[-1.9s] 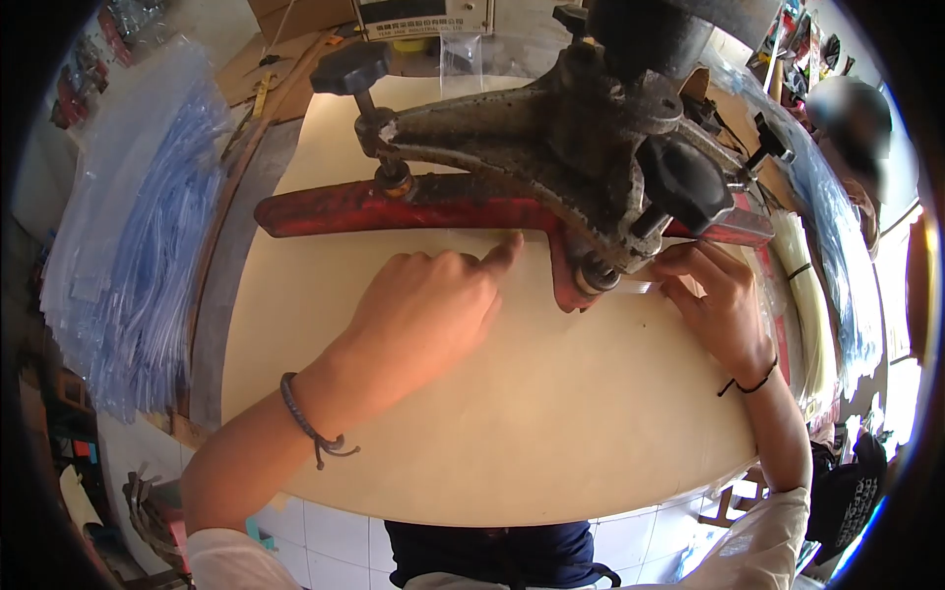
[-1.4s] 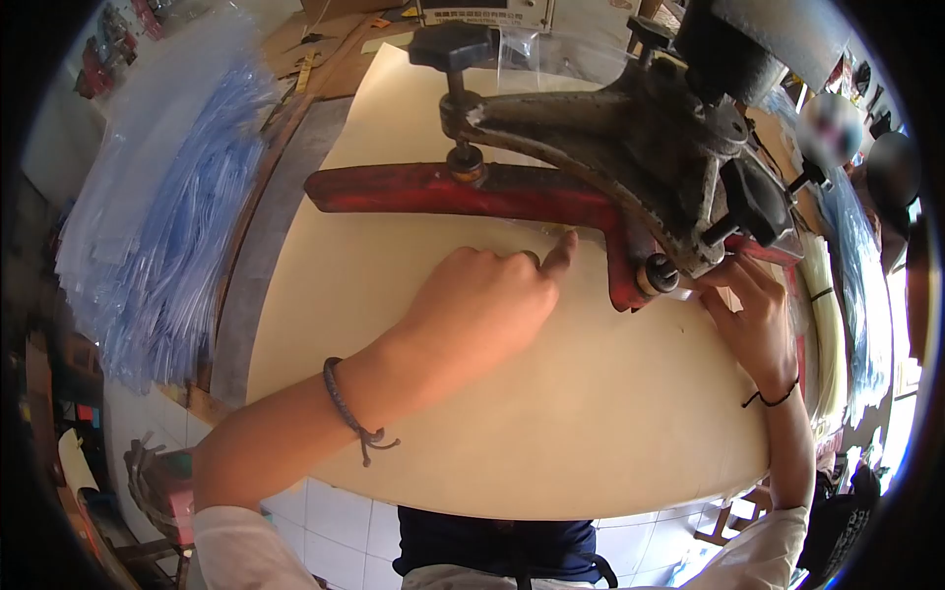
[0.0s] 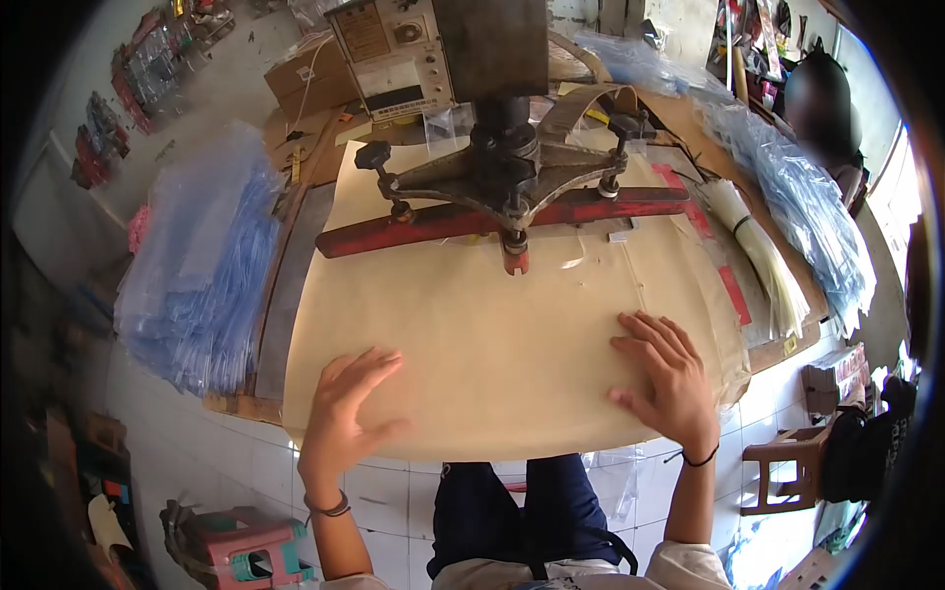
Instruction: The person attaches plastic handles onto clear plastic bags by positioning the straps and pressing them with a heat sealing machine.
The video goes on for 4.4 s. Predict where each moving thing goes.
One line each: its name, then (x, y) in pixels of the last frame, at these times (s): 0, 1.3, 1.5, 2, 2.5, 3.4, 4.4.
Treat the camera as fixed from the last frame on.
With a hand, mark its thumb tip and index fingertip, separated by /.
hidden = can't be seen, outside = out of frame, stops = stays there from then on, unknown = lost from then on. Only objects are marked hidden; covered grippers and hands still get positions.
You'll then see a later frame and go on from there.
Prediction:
left hand: (415, 427)/(398, 367) (415, 426)/(415, 379) stops
right hand: (610, 391)/(622, 345) (597, 426)/(617, 358) stops

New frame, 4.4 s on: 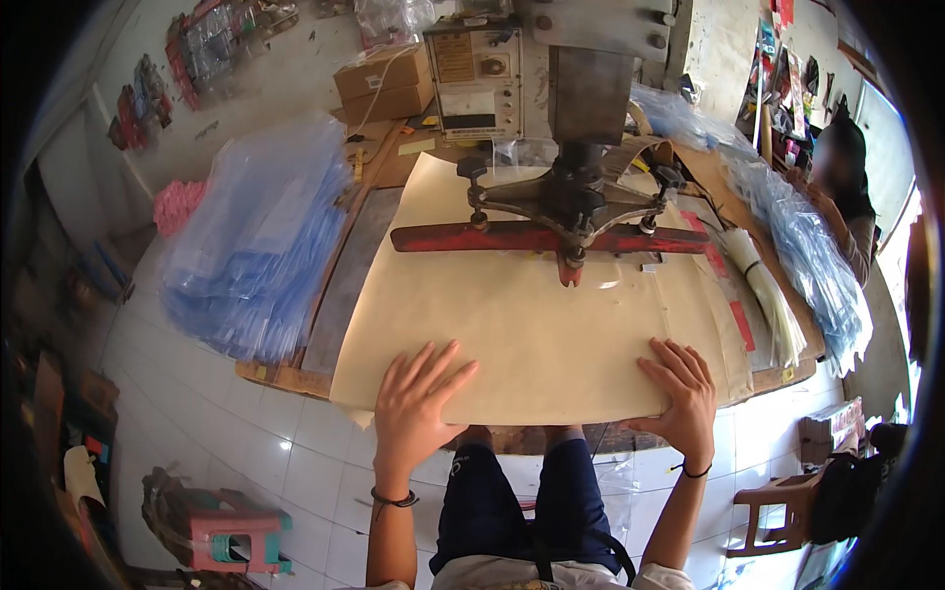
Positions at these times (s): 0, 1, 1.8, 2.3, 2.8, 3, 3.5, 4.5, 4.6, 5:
clear plastic bag with handles: (558, 217) (558, 217) (558, 217) (558, 217) (558, 217) (558, 217) (557, 235) stops
left hand: (467, 416)/(475, 366) (462, 418)/(474, 365) (465, 419)/(471, 368) (463, 415)/(473, 366) (528, 326)/(526, 302) (526, 295)/(529, 281) (516, 268)/(536, 241) (515, 259)/(537, 242) (517, 260)/(536, 243) (512, 262)/(528, 251)
right hand: (624, 425)/(646, 365) (622, 424)/(644, 366) (627, 428)/(645, 367) (627, 428)/(646, 365) (635, 297)/(631, 288) (625, 286)/(627, 283) (637, 261)/(627, 245) (629, 265)/(624, 258) stops

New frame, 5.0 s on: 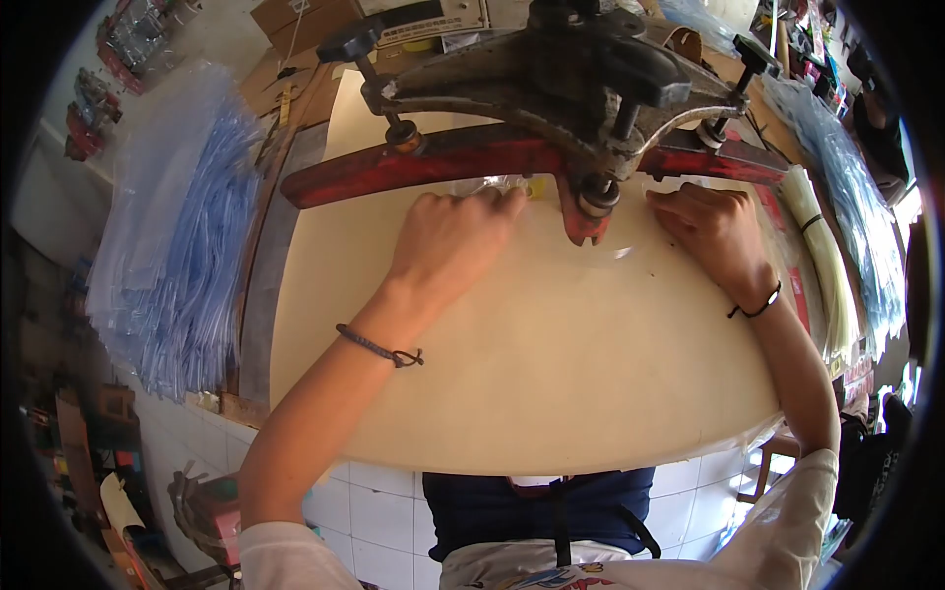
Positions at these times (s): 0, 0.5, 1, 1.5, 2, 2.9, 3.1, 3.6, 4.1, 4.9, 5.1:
clear plastic bag with handles: (549, 183) (549, 178) (552, 168) (556, 170) (546, 178) (520, 180) (477, 194) (407, 251) (373, 367) (353, 383) (373, 381)
left hand: (484, 212)/(508, 192) (458, 216)/(468, 173) (435, 211)/(444, 168) (447, 208)/(442, 188) (425, 214)/(424, 196) (393, 244)/(388, 226) (364, 245)/(359, 223) (363, 357)/(354, 355) (476, 473)/(461, 429) (495, 432)/(488, 377) (540, 454)/(507, 396)
right hand: (665, 213)/(658, 200) (669, 213)/(661, 199) (674, 207)/(673, 192) (674, 197)/(681, 194) (665, 211)/(680, 199) (647, 212)/(666, 202) (639, 233)/(633, 201) (642, 244)/(615, 188) (652, 239)/(626, 209) (663, 253)/(643, 228) (692, 377)/(732, 378)

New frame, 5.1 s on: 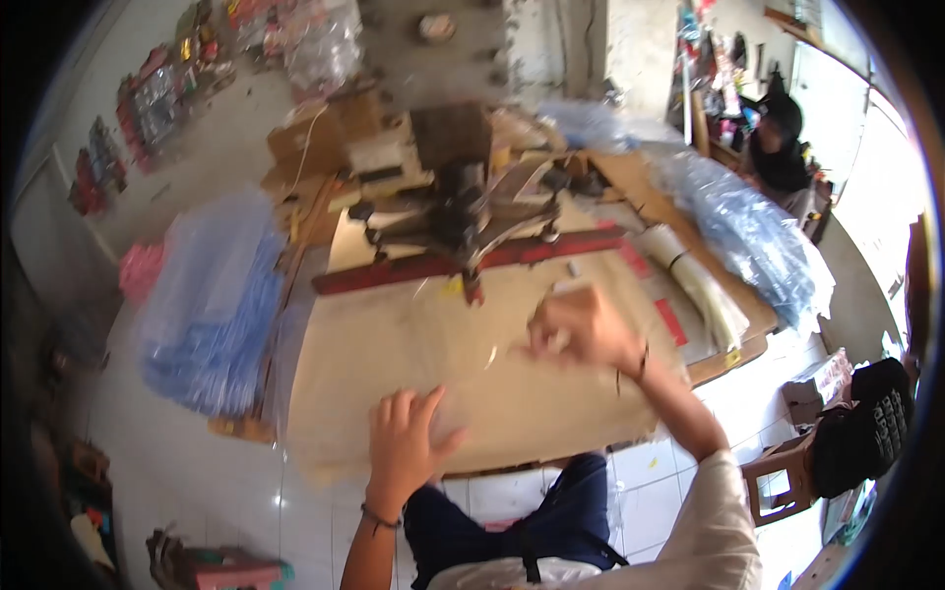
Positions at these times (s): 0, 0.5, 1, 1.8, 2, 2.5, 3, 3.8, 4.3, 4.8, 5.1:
clear plastic bag with handles: (369, 354) (377, 351) (391, 379) (356, 385) (407, 426) (447, 432) (456, 433) (452, 436) (456, 441) (468, 438) (468, 432)
left hand: (466, 431)/(440, 390) (477, 448)/(436, 390) (409, 456)/(414, 438) (173, 382)/(218, 321) (230, 380)/(246, 319) (364, 396)/(360, 379) (366, 394)/(349, 373) (353, 408)/(335, 387) (365, 401)/(347, 381) stops
right hand: (522, 348)/(543, 342) (546, 542)/(556, 530) (550, 478)/(552, 429) (553, 340)/(503, 157) (540, 322)/(506, 258) (512, 357)/(494, 337) (509, 346)/(498, 324) (514, 362)/(505, 339) (512, 351)/(499, 324) (512, 339)/(510, 324) (507, 329)/(504, 324)

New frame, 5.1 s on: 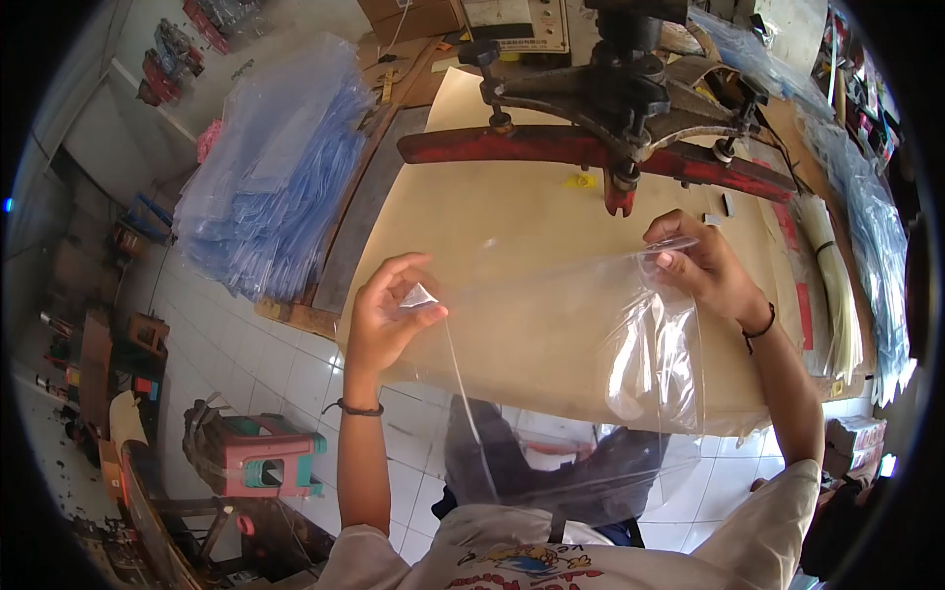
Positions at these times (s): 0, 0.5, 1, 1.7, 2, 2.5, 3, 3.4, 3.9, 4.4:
clear plastic bag with handles: (569, 386) (555, 396) (568, 384) (562, 380) (567, 391) (588, 381) (579, 392) (580, 398) (578, 403) (587, 405)
left hand: (447, 309)/(435, 279) (451, 316)/(434, 291) (456, 303)/(440, 296) (435, 298)/(427, 283) (438, 329)/(403, 262) (453, 335)/(437, 293) (455, 323)/(445, 299) (453, 318)/(441, 307) (455, 305)/(448, 292) (485, 328)/(476, 300)
right hand: (656, 262)/(648, 251) (659, 285)/(656, 250) (665, 258)/(660, 241) (669, 259)/(649, 236) (672, 299)/(658, 239) (688, 273)/(683, 214) (680, 284)/(679, 242) (677, 287)/(683, 258) (680, 296)/(681, 263) (685, 281)/(686, 257)

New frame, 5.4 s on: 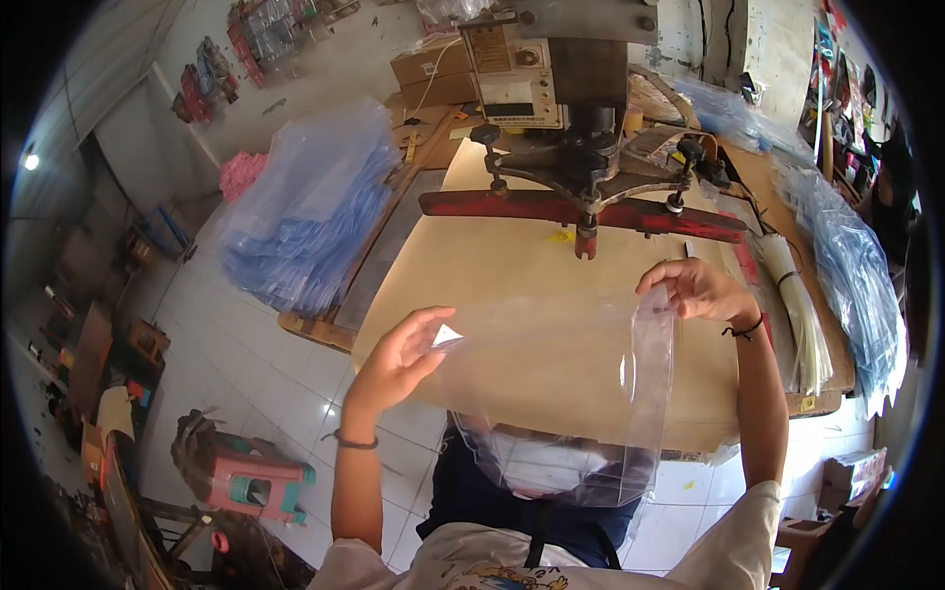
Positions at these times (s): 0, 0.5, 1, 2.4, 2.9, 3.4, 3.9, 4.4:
clear plastic bag with handles: (549, 391) (548, 415) (549, 410) (517, 426) (359, 330) (442, 336) (441, 325) (451, 329)
right hand: (680, 322)/(638, 288) (664, 334)/(634, 299) (665, 334)/(633, 301) (617, 349)/(620, 319) (626, 210)/(633, 171) (582, 407)/(573, 400) (574, 383)/(563, 368) (566, 364)/(568, 356)

